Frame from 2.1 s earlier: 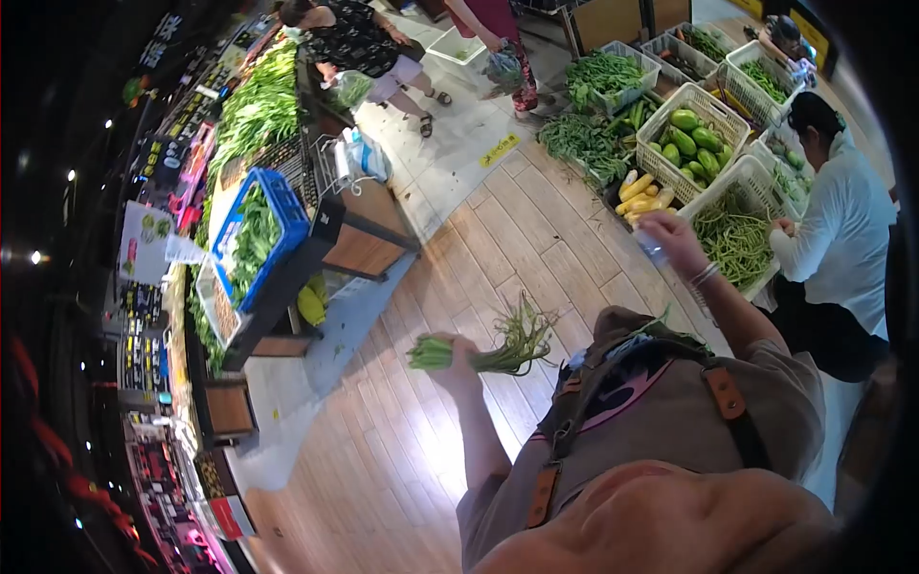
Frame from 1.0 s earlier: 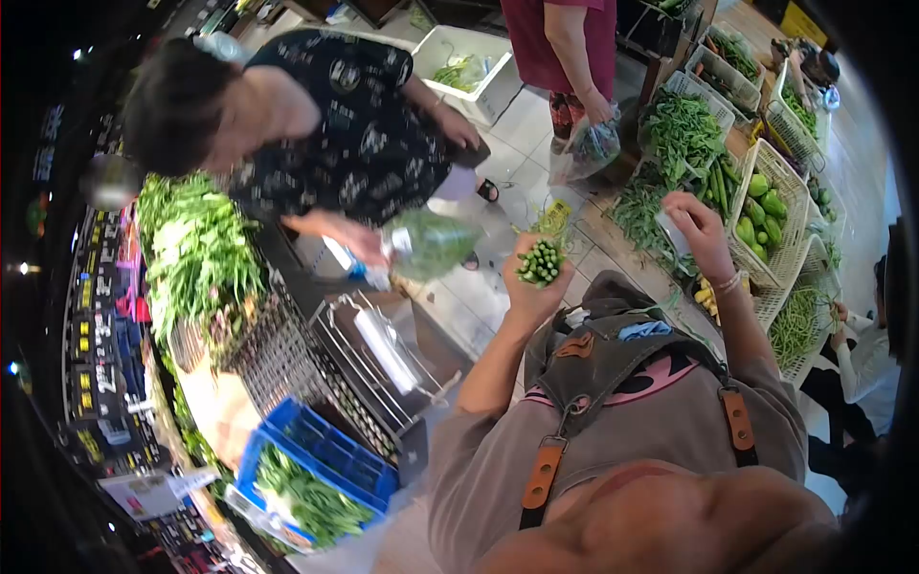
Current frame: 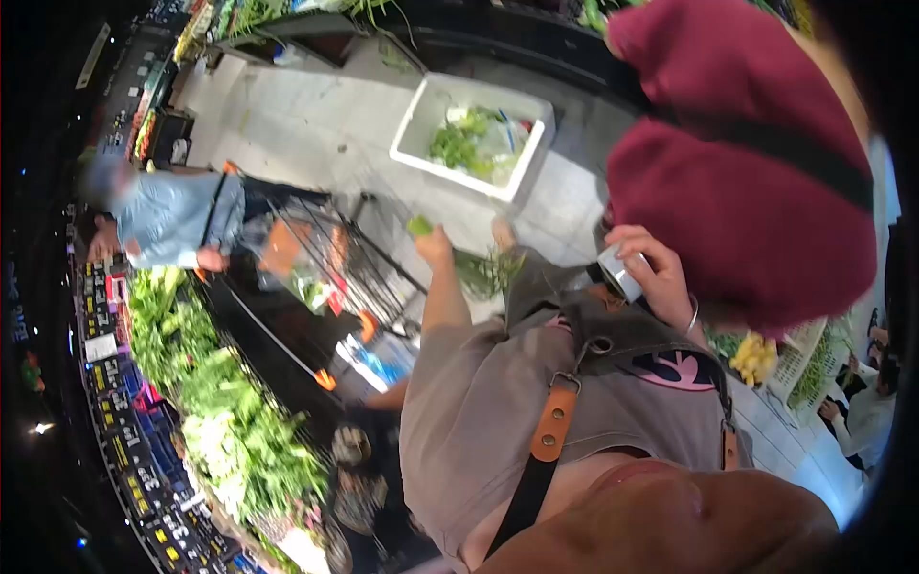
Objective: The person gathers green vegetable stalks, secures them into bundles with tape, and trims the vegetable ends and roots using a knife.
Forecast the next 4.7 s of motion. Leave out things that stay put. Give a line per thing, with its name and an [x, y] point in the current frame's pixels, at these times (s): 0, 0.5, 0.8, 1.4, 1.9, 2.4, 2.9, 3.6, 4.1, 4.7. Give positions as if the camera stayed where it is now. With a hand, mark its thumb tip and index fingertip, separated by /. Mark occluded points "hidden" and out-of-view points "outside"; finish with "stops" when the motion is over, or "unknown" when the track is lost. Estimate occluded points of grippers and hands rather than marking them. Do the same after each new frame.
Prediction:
bundle of green garlic scapes: [462, 258] [338, 170] [317, 154] [265, 111] [288, 87] [295, 50] [299, 61] [345, 81] [362, 83] [368, 76]
roll of clear tape: [620, 273] [435, 96] [378, 64] [377, 4] outside stops
bunch of white foam net sleeves: hidden outside outside outside outside outside [304, 4] [446, 130] stops
thin green stalk scrap: hidden hidden hidden hidden hidden hidden hidden [450, 105] [450, 105] [390, 88]
left hand: [439, 225]/[431, 229] [325, 153]/[320, 155] [301, 140]/[299, 142] [261, 104]/[260, 106] [292, 75]/[292, 74] [295, 51]/[296, 49] [301, 61]/[303, 58] [340, 85]/[347, 82] [354, 96]/[359, 92] [368, 81]/[373, 79]
right hand: [620, 270]/[612, 264] [406, 71]/[404, 72] [344, 48]/[344, 47] outside outside outside [293, 15]/[302, 5] [431, 125]/[439, 136] [452, 117]/[459, 119] [380, 89]/[382, 89]

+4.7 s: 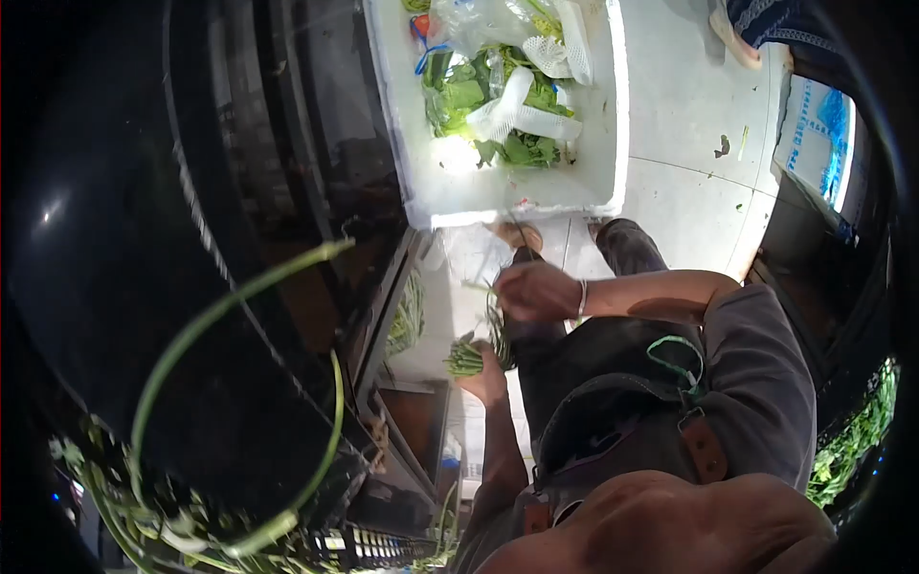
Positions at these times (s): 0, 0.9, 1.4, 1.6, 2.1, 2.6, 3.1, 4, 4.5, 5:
bundle of green garlic scapes: [477, 353] [518, 379] [515, 421] [516, 529] outside [580, 562] [404, 527] outside hidden hidden
single white foam net sleeve: [435, 253] [442, 248] [570, 232] [628, 420] hidden hidden hidden hidden hidden hidden
left hand: [489, 345]/[478, 337] [545, 368]/[533, 366] [526, 419]/[520, 417] [521, 526]/[514, 523] outside outside/[535, 572] [354, 526]/[358, 520] outside unknown
right hand: [509, 304]/[506, 300] [462, 249]/[458, 238] [599, 257]/[598, 228] [596, 470]/[580, 445] outside [605, 563]/[590, 536] [447, 544]/[423, 505] outside [710, 515]/[692, 492] unknown

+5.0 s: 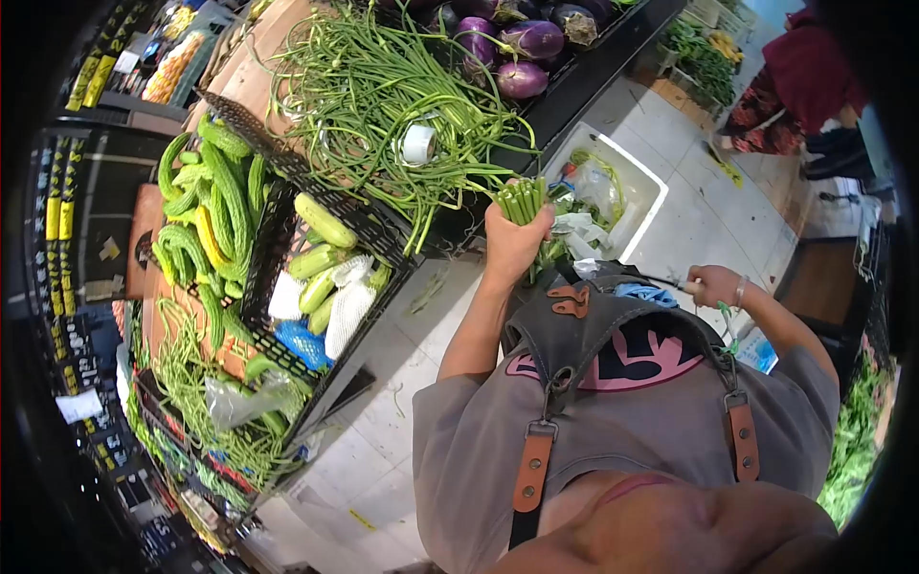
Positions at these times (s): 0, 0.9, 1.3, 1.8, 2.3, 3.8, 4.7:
bundle of green garlic scapes: [527, 212] [545, 180] [559, 178] [483, 224] [399, 258] [545, 132] [578, 132]
roll of clear tape: [418, 143] [418, 143] [418, 143] [418, 143] [416, 147] [594, 147] [631, 151]
left hand: [551, 207]/[542, 204] [566, 176]/[542, 143] [585, 203]/[577, 182] [519, 243]/[485, 199] [425, 250]/[418, 250] [568, 121]/[559, 120] [607, 149]/[602, 131]
right hand: [692, 304]/[690, 288] [636, 252]/[634, 245] [553, 203]/[517, 156] [457, 242]/[460, 234] [403, 161]/[369, 141] [629, 148]/[603, 113] [641, 129]/[619, 120]

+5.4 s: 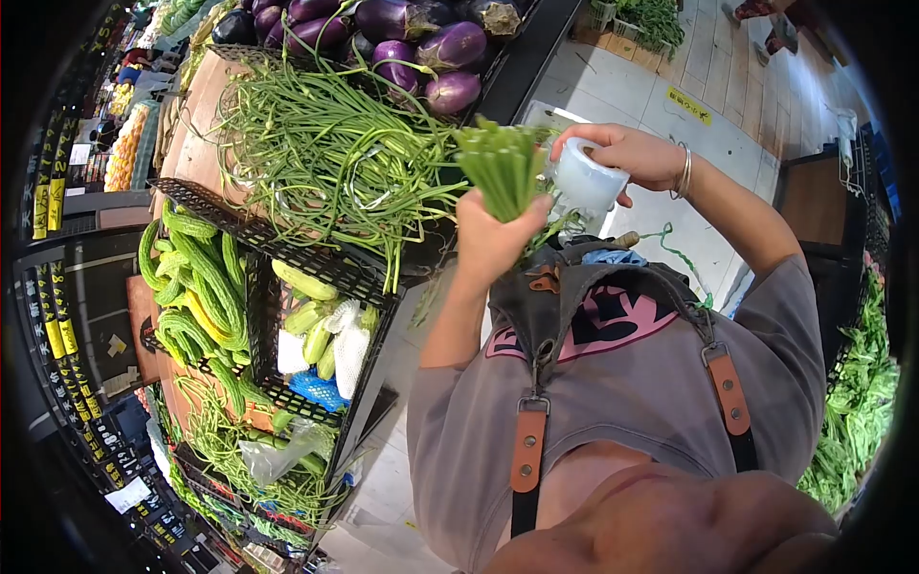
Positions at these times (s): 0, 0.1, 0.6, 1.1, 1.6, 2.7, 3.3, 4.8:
bundle of green garlic scapes: [511, 184] [520, 183] [488, 180] [488, 189] [535, 188] [642, 208] [596, 121] [666, 174]
roll of clear tape: [589, 175] [585, 177] [590, 208] [600, 204] [605, 214] [669, 90] [667, 192] [741, 237]
left hand: [539, 198]/[532, 174] [549, 199]/[540, 175] [523, 196]/[522, 191] [518, 204]/[512, 168] [555, 200]/[554, 182] [634, 224]/[639, 192] [603, 134]/[594, 116] [687, 185]/[683, 166]
right hand: [584, 162]/[555, 161] [580, 161]/[553, 159] [585, 197]/[556, 195] [606, 195]/[564, 190] [598, 203]/[568, 188] [667, 90]/[647, 64] [649, 188]/[624, 170] [721, 233]/[703, 216]

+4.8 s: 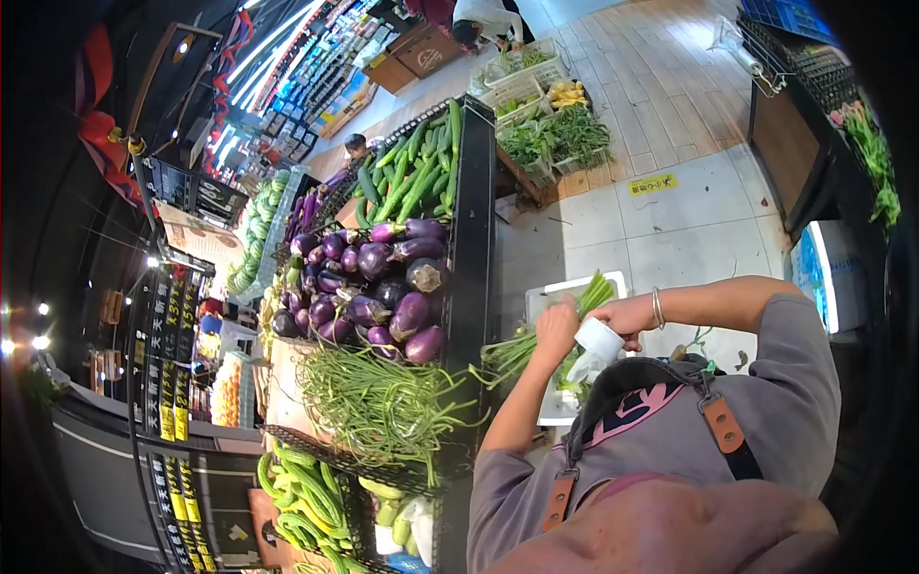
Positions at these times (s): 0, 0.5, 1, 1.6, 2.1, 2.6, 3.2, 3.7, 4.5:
bundle of green garlic scapes: [554, 327] [580, 404] [674, 456] [661, 330] [661, 221] [611, 176] [578, 100] [521, 51] [509, 67]
roll of clear tape: [597, 343] [634, 384] [650, 426] [719, 323] [712, 186] [636, 142] [548, 76] [535, 56] [524, 58]
left hand: [578, 320]/[566, 308] [638, 387]/[630, 383] [700, 441]/[690, 436] [667, 316]/[655, 310] [693, 205]/[682, 196] [648, 164]/[650, 154] [580, 101]/[576, 95] [525, 53]/[517, 53] [519, 62]/[511, 69]
right hand: [602, 344]/[585, 341] [647, 384]/[637, 384] [652, 417]/[634, 424] [721, 307]/[691, 309] [719, 194]/[713, 197] [641, 134]/[638, 136] [552, 76]/[541, 73] [535, 55]/[526, 55] [522, 57]/[516, 63]

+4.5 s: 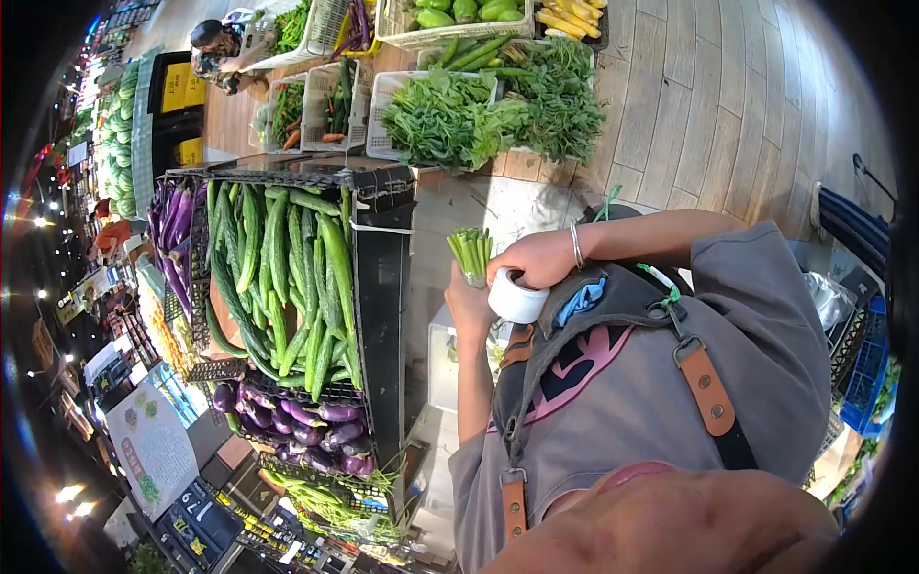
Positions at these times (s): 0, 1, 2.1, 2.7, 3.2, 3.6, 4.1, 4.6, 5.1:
bundle of green garlic scapes: [474, 265] hidden [469, 307] [524, 311] [535, 380] [557, 492] [579, 487] [519, 507] [448, 506]
roll of clear tape: [517, 297] [451, 346] [562, 158] [562, 142] [553, 148] [550, 310] [557, 552] [490, 553] [421, 530]
left hand: [502, 268]/[475, 263] [486, 300]/[460, 294] [477, 308]/[453, 301] [509, 305]/[502, 305] [543, 377]/[510, 382] [542, 508]/[535, 501] [578, 494]/[569, 493] [518, 508]/[511, 506] [443, 506]/[441, 504]
right hand: [515, 289]/[493, 289] [449, 338]/[425, 330] [559, 155]/[551, 161] [562, 140]/[560, 147] [555, 153]/[552, 164] [548, 312]/[546, 318] [553, 554]/[545, 555] [488, 557]/[488, 556] [423, 533]/[417, 534]

